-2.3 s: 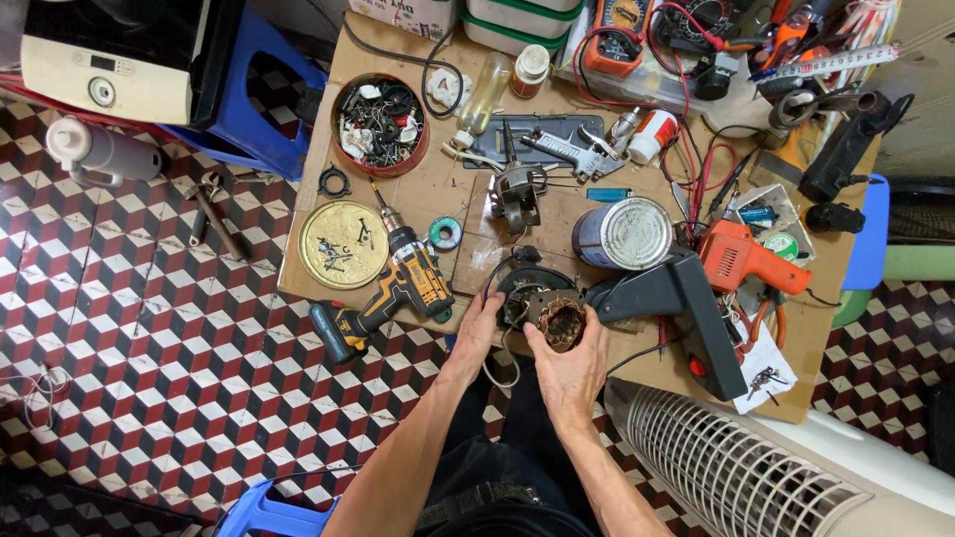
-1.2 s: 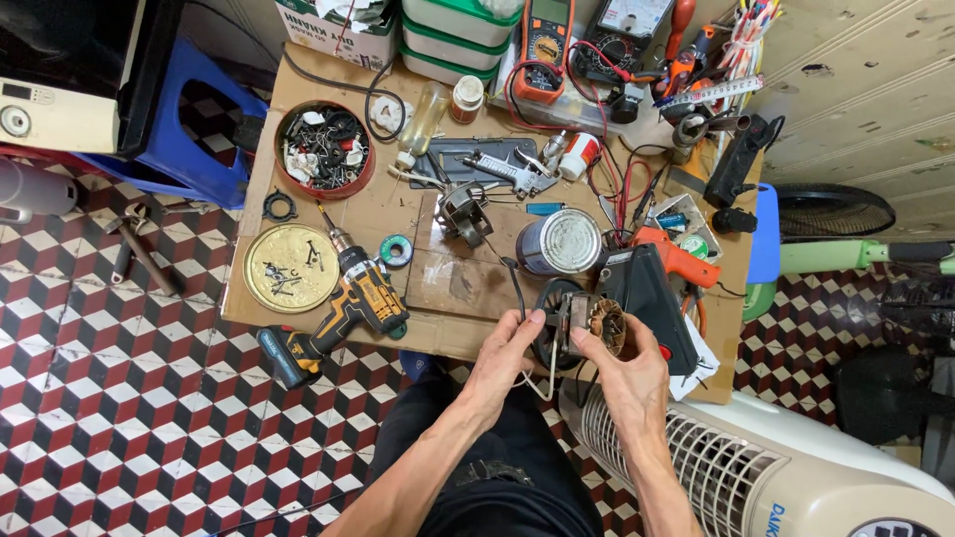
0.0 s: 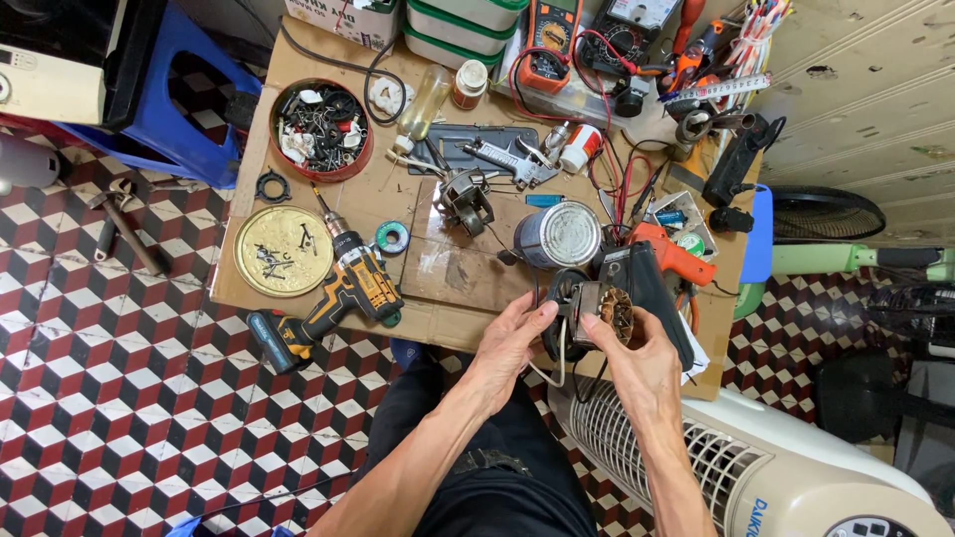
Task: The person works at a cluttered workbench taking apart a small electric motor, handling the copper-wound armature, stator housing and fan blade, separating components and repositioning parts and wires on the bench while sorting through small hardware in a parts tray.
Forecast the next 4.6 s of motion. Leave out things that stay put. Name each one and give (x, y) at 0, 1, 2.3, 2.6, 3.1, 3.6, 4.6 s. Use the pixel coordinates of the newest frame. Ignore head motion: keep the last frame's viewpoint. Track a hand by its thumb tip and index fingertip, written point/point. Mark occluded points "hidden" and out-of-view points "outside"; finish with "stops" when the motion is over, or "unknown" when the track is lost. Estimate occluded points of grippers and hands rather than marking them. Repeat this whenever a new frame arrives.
copper-wound fan stator on black plastic housing and neck: (591, 315) (562, 310) (524, 302) (516, 298) (502, 295) stops
metal rotor with shaft, end cap and gearbox: (466, 201) (466, 201) (466, 201) (466, 201) (467, 197) (467, 200) (575, 153)
left hand: (549, 306)/(548, 293) (533, 291)/(514, 271) (525, 303)/(484, 278) (516, 302)/(477, 276) (495, 298)/(461, 275) stops
right hand: (590, 320)/(625, 314) (547, 326)/(588, 305) (640, 316)/(667, 279) (642, 302)/(662, 267) (463, 203)/(503, 162) (444, 199)/(483, 174) (589, 132)/(601, 112)

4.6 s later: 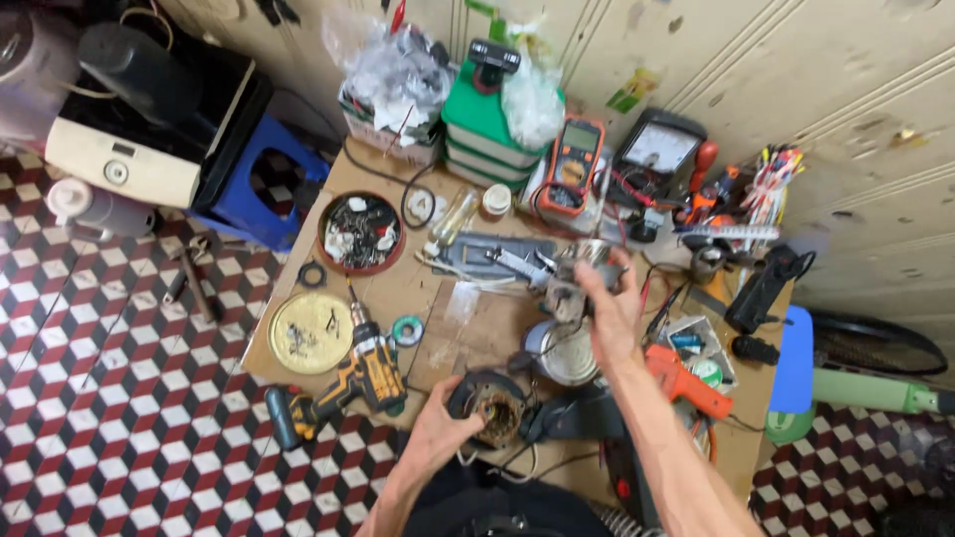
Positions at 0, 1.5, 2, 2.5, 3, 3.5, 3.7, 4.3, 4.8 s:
copper-wound fan stator on black plastic housing and neck: (494, 412) (478, 376) (481, 375) (491, 393) (497, 425) (510, 443) (510, 455) stops
metal rotor with shaft, end cap and gearbox: (580, 277) (620, 367) (614, 364) (616, 328) (586, 286) (563, 283) (537, 277) (477, 325) (491, 348)
left hand: (481, 414)/(457, 377) (472, 370)/(454, 341) (473, 370)/(440, 349) (481, 404)/(459, 375) (490, 440)/(459, 396) (505, 465)/(471, 410) (509, 479)/(470, 417) (502, 485)/(464, 429) (503, 478)/(461, 424)
right hand: (585, 269)/(603, 247) (641, 359)/(614, 343) (631, 356)/(610, 339) (622, 324)/(626, 294) (592, 285)/(605, 244) (555, 289)/(573, 243) (523, 290)/(543, 238) (472, 356)/(477, 293) (491, 372)/(485, 305)

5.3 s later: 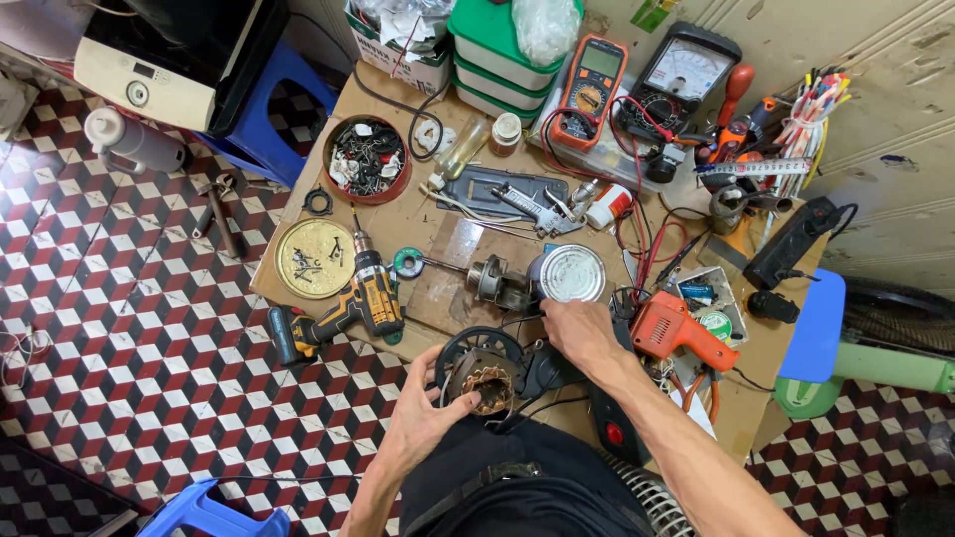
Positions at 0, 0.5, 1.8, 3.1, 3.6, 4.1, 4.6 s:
copper-wound fan stator on black plastic housing and neck: (483, 379) (478, 385) (473, 378) (471, 375) (473, 373) (476, 365) (488, 353)
metal rotor with shaft, end cap and gearbox: (497, 283) hidden (487, 278) (484, 287) (508, 252) (566, 272) (574, 372)
black power cord: (522, 318) (466, 252) stops
left hand: (477, 397)/(443, 350) (472, 400)/(439, 353) (469, 393)/(445, 355) (466, 388)/(441, 351) (468, 389)/(446, 352) (470, 377)/(443, 346) (481, 360)/(458, 332)
right hand: (550, 320)/(550, 312) (477, 293)/(466, 281) (489, 312)/(496, 253) (487, 316)/(497, 253) (482, 271)/(536, 230) (530, 295)/(598, 241) (554, 411)/(591, 329)

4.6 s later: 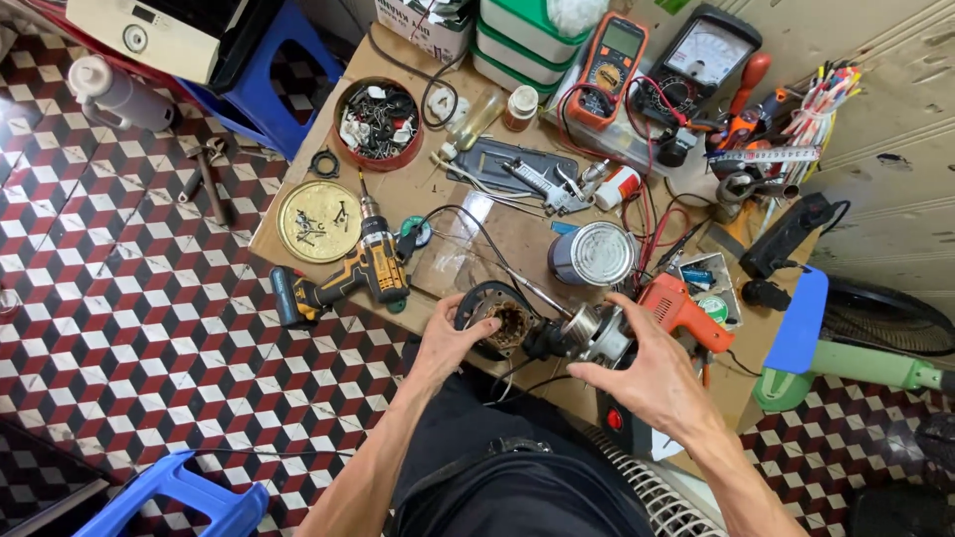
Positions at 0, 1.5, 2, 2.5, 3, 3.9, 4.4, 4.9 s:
metal rotor with shaft, end cap and gearbox: (597, 333) (609, 328) (602, 323) (562, 317) (552, 317) (546, 316) (523, 322) (514, 315)
right hand: (575, 370)/(613, 293) (612, 366)/(607, 284) (614, 359)/(595, 280) (585, 346)/(565, 288) (577, 343)/(556, 285) (571, 344)/(548, 282) (557, 348)/(533, 285) (523, 339)/(535, 297)

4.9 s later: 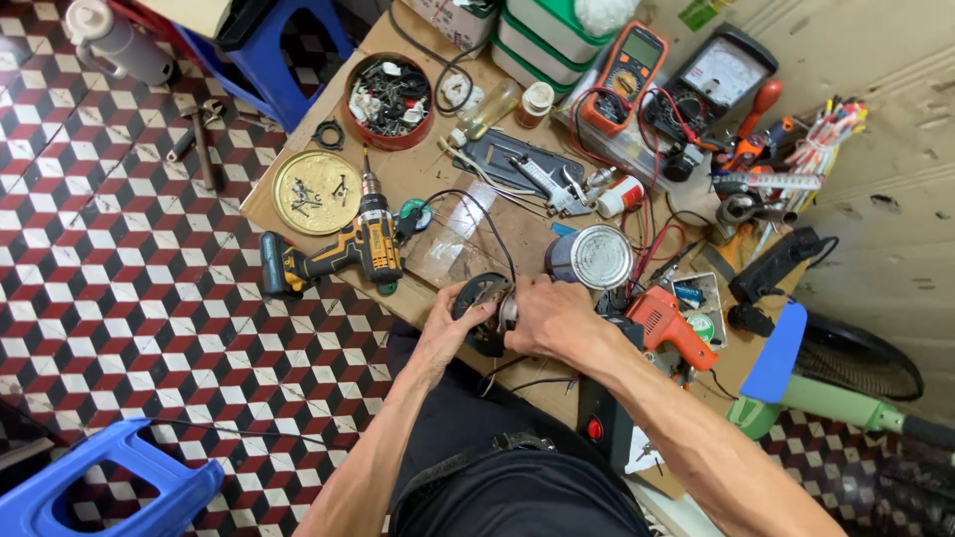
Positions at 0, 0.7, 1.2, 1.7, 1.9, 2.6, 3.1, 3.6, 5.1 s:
copper-wound fan stator on black plastic housing and neck: (486, 312) (490, 310) (492, 315) (491, 320) (493, 319) (499, 318) (499, 318) (509, 320) (487, 273)
metal rotor with shaft, end cap and gearbox: (510, 312) (535, 316) (540, 324) (538, 330) (537, 331) (539, 327) (538, 325) (561, 321) (553, 282)
left hand: (489, 308)/(468, 288) (482, 297)/(471, 290) (484, 303)/(474, 292) (486, 309)/(474, 295) (488, 309)/(475, 297) (496, 313)/(481, 296) (497, 312)/(481, 295) (511, 316)/(484, 299) (495, 273)/(454, 242)
right hand: (518, 336)/(533, 297) (533, 350)/(555, 291) (538, 364)/(563, 297) (564, 367)/(559, 297) (594, 363)/(551, 302) (533, 360)/(550, 292) (532, 352)/(550, 289) (548, 342)/(568, 294) (541, 304)/(561, 252)

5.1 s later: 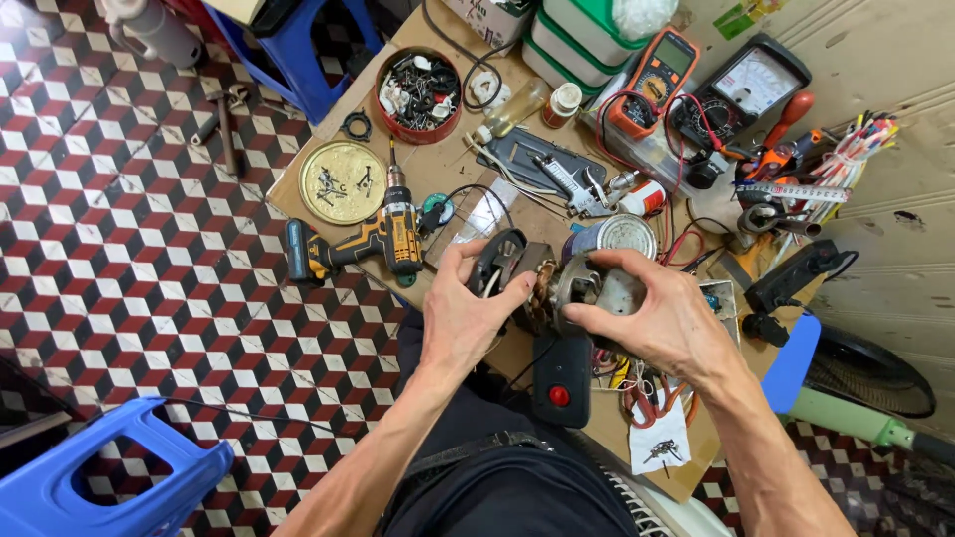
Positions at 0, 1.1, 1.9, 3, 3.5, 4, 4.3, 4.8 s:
copper-wound fan stator on black plastic housing and neck: (519, 279) (564, 264) (567, 270) (565, 275) (564, 274) (567, 274) (563, 263) (547, 230)
metal rotor with shaft, end cap and gearbox: (588, 292) (626, 293) (624, 297) (612, 298) (609, 297) (612, 295) (604, 282) (600, 259)
left hand: (529, 280)/(487, 245) (577, 272)/(534, 225) (580, 277)/(536, 235) (571, 276)/(538, 238) (568, 274)/(537, 236) (573, 282)/(543, 246) (602, 304)/(538, 228) (565, 246)/(508, 187)
right hand: (575, 315)/(596, 262) (605, 325)/(631, 255) (599, 326)/(623, 260) (584, 343)/(612, 254) (581, 334)/(614, 259) (579, 338)/(612, 259) (575, 320)/(608, 248) (673, 261)/(677, 214)

